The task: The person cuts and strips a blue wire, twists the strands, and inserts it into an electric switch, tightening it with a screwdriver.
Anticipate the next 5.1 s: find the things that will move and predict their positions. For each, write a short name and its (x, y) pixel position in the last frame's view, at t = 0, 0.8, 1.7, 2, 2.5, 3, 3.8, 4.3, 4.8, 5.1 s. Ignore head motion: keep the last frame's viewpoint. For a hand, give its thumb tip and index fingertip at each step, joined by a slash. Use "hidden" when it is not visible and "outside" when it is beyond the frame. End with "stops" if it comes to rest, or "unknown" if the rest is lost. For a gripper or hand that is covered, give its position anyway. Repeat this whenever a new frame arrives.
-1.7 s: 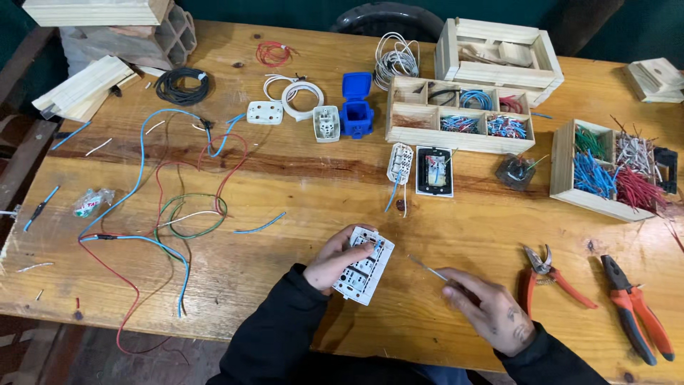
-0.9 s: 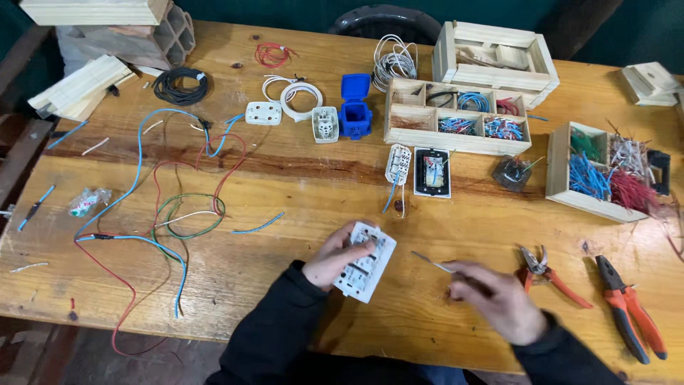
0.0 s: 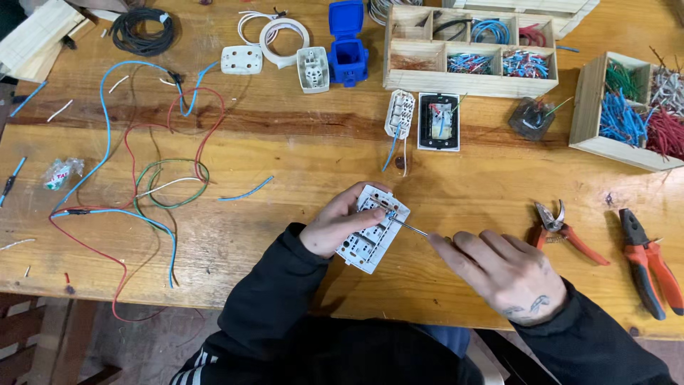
white triple switch plate: (372, 229) (367, 231) (361, 236) (363, 239) (359, 235) (360, 239) (358, 235) (360, 236) stops
red-handled screwdriver: (430, 237) (432, 237) (423, 243) (412, 241) (405, 234) (418, 248) (417, 247) (401, 236) (428, 261) (406, 244)
left hand: (382, 213)/(389, 193) (372, 210)/(378, 193) (367, 215)/(372, 198) (370, 217)/(374, 203) (364, 215)/(368, 199) (371, 226)/(379, 208) (369, 216)/(372, 200) (370, 220)/(370, 202) (355, 221)/(367, 200) (362, 223)/(377, 203)
right hand: (467, 247)/(435, 231) (457, 238)/(440, 219) (414, 254)/(415, 226) (409, 253)/(413, 233) (416, 246)/(407, 233) (429, 237)/(411, 247) (419, 261)/(406, 238) (425, 249)/(399, 233) (428, 282)/(410, 252) (446, 255)/(407, 242)

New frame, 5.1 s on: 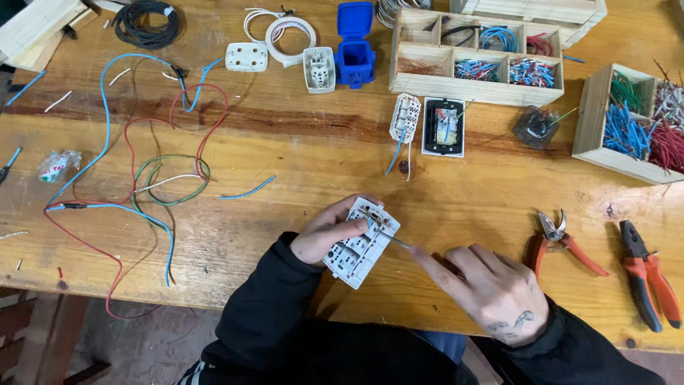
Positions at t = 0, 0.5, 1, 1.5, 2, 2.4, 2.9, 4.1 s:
red-handled screwdriver: (411, 248) (420, 253) (405, 241) (411, 253) (413, 251) (406, 244) (418, 265) (404, 245)
left hand: (365, 225)/(381, 205) (370, 222)/(377, 205) (370, 222)/(374, 205) (355, 226)/(365, 203) (359, 224)/(371, 206) stops
right hand: (451, 260)/(413, 246) (448, 253)/(410, 242) (425, 256)/(408, 231) (422, 260)/(402, 264) (441, 256)/(402, 243) (436, 252)/(397, 240) (421, 253)/(388, 251) (426, 258)/(402, 241)

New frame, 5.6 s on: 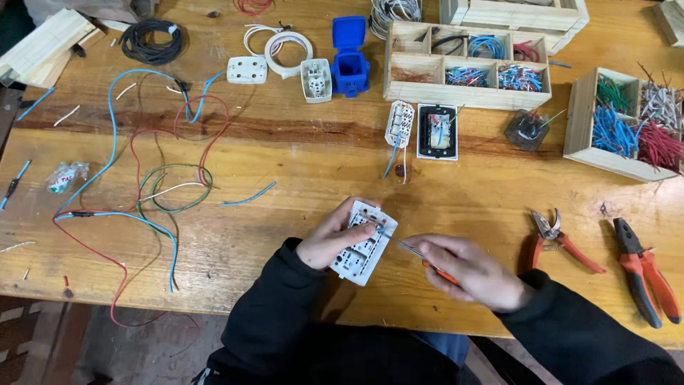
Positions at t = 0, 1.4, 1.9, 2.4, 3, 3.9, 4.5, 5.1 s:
white triple switch plate: (363, 243) (375, 223) (386, 217) (386, 213) stops
red-handled screwdriver: (427, 262) (496, 221) (622, 229) (589, 243) (544, 225) (486, 215) stops
orange and grey combination pliers: (640, 265) (640, 265) (640, 265) (640, 265) (640, 265) (648, 266) (571, 264) (479, 245)
short blue wire: (251, 199) (251, 199) (251, 199) (251, 199) (251, 199) (317, 206) (476, 238) (457, 214)
left hand: (373, 231)/(380, 210) (385, 207)/(382, 194) (387, 206)/(383, 187) (384, 201)/(366, 179) (304, 190)/(296, 172) (292, 224)/(293, 201) (421, 247)/(426, 236) (422, 225)/(423, 214)
right hand: (424, 251)/(399, 243) (484, 243)/(468, 231) (606, 245)/(569, 219) (587, 252)/(586, 247) (541, 238)/(548, 228) (623, 286)/(650, 281) (567, 288)/(529, 258) (463, 285)/(480, 285)

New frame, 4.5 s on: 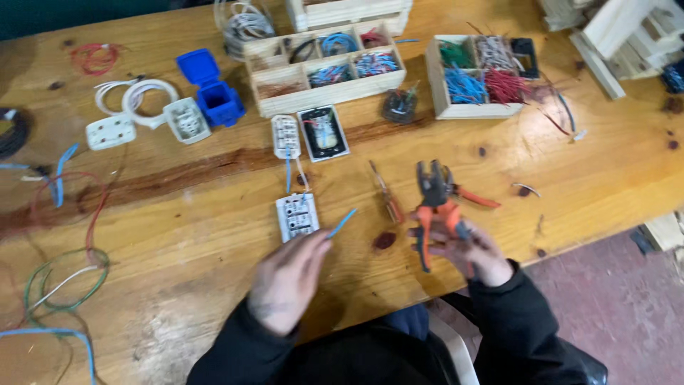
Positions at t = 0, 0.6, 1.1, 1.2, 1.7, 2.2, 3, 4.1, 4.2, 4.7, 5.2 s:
orange and grey combination pliers: (438, 214) (355, 228) (342, 245) (342, 245) (346, 247) (340, 248) (344, 248) (345, 251) (341, 268) (369, 303) (551, 179)
short blue wire: (340, 226) (313, 212) (331, 216) (330, 218) (329, 220) (318, 220) (322, 219) (301, 225) (301, 225) (311, 242) (317, 254)
left hand: (323, 246)/(325, 233) (313, 226)/(312, 216) (330, 237)/(319, 238) (323, 236)/(323, 232) (326, 248)/(327, 230) (316, 242)/(319, 227) (319, 243)/(321, 235) (193, 251)/(193, 248) (181, 255)/(177, 243) (329, 281)/(343, 276) (300, 264)/(311, 270)
right hand: (460, 232)/(429, 216) (377, 264)/(391, 258) (364, 270)/(366, 270) (365, 270)/(378, 271) (366, 265)/(345, 245) (362, 262)/(345, 241) (365, 266)/(358, 256) (351, 267)/(358, 262) (349, 287)/(342, 275) (398, 334)/(375, 345) (540, 205)/(553, 200)

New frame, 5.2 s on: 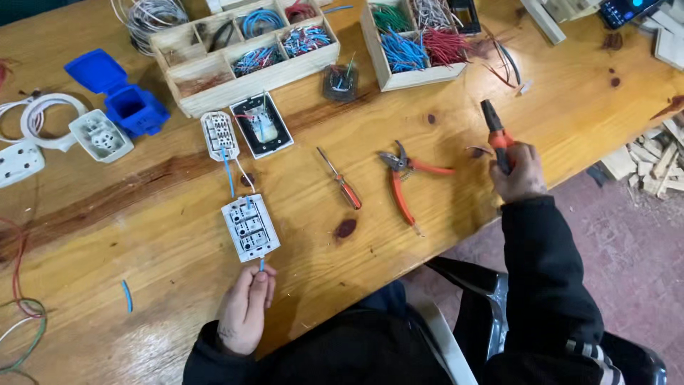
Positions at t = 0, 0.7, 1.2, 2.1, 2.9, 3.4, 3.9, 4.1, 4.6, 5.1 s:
orange-handled wire stripper: (402, 168) (401, 168) (331, 230) (319, 239) (440, 157) (420, 156) stops
short blue wire: (262, 266) (283, 243) (252, 231) (250, 232) (247, 250) (247, 257) (203, 264) (181, 261) (214, 263) (214, 271)
left hand: (256, 274)/(271, 276) (291, 258)/(299, 253) (276, 236)/(289, 226) (273, 234)/(284, 228) (274, 250)/(282, 232) (271, 259)/(274, 245) (244, 263)/(253, 252) (225, 257)/(229, 245) (254, 259)/(258, 248) (268, 257)/(258, 247)
right hand: (494, 166)/(505, 159) (394, 220)/(418, 164) (348, 254)/(338, 206) (320, 276)/(330, 232) (456, 161)/(456, 151) (299, 231)/(297, 234) (286, 68)/(277, 62) (286, 122)/(284, 121) (260, 235)/(257, 240) (265, 237)/(261, 245)

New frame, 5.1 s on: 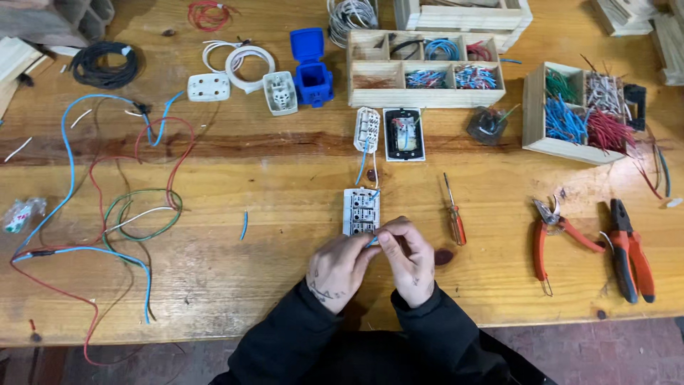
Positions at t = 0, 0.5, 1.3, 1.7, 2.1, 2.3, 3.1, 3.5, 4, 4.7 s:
white triple switch plate: (361, 214) (361, 214) (361, 214) (361, 214) (361, 214) (361, 214) (361, 214) (361, 214) (357, 200) (358, 201)
short blue wire: (372, 242) (377, 244) (382, 257) (404, 272) (391, 260) (386, 270) (391, 255) (425, 229) (397, 217) (390, 219)
left hand: (379, 250)/(374, 237) (387, 260)/(379, 240) (377, 259)/(388, 261) (397, 279)/(403, 288) (391, 271)/(386, 266) (381, 271)/(393, 281) (376, 255)/(386, 250) (368, 254)/(349, 184) (363, 227)/(359, 183) (363, 228)/(357, 186)
right hand: (387, 232)/(379, 236) (388, 235)/(381, 240) (387, 248)/(382, 253) (414, 262)/(411, 269) (402, 248)/(396, 253) (421, 230)/(414, 247) (397, 266)/(390, 255) (418, 242)/(415, 219) (404, 218)/(394, 211) (390, 220)/(384, 213)

